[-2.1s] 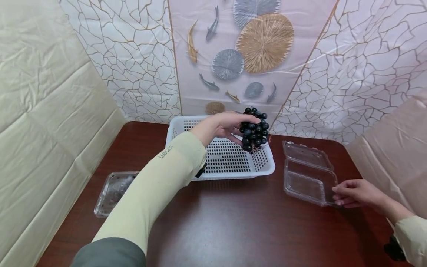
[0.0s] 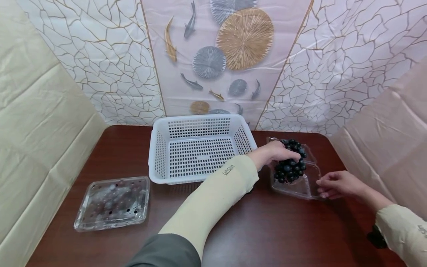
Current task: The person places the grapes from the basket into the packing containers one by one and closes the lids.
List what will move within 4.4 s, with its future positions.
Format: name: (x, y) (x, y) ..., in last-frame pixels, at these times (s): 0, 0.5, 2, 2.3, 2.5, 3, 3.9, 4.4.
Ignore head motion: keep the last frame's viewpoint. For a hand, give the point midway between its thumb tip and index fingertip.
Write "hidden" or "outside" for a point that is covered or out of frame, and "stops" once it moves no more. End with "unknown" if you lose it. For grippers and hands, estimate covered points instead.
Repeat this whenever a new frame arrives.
bunch of black grapes: (290, 161) (290, 169) hidden hidden (297, 183) (296, 181) (293, 181) (291, 180)
left hand: (297, 154) (300, 163) unknown

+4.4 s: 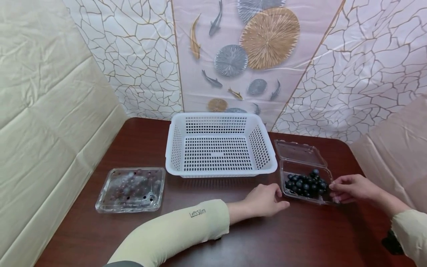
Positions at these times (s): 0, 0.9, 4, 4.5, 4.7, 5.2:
left hand: (288, 200) (290, 191) (291, 196) (291, 195) (291, 195) (287, 195)

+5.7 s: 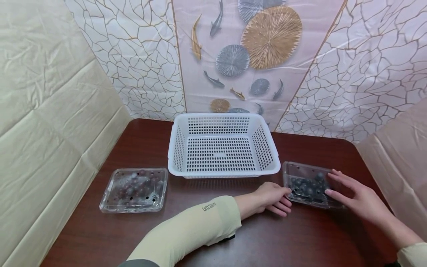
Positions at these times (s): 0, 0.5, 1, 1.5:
right hand: (330, 182) (330, 183) (342, 179) unknown

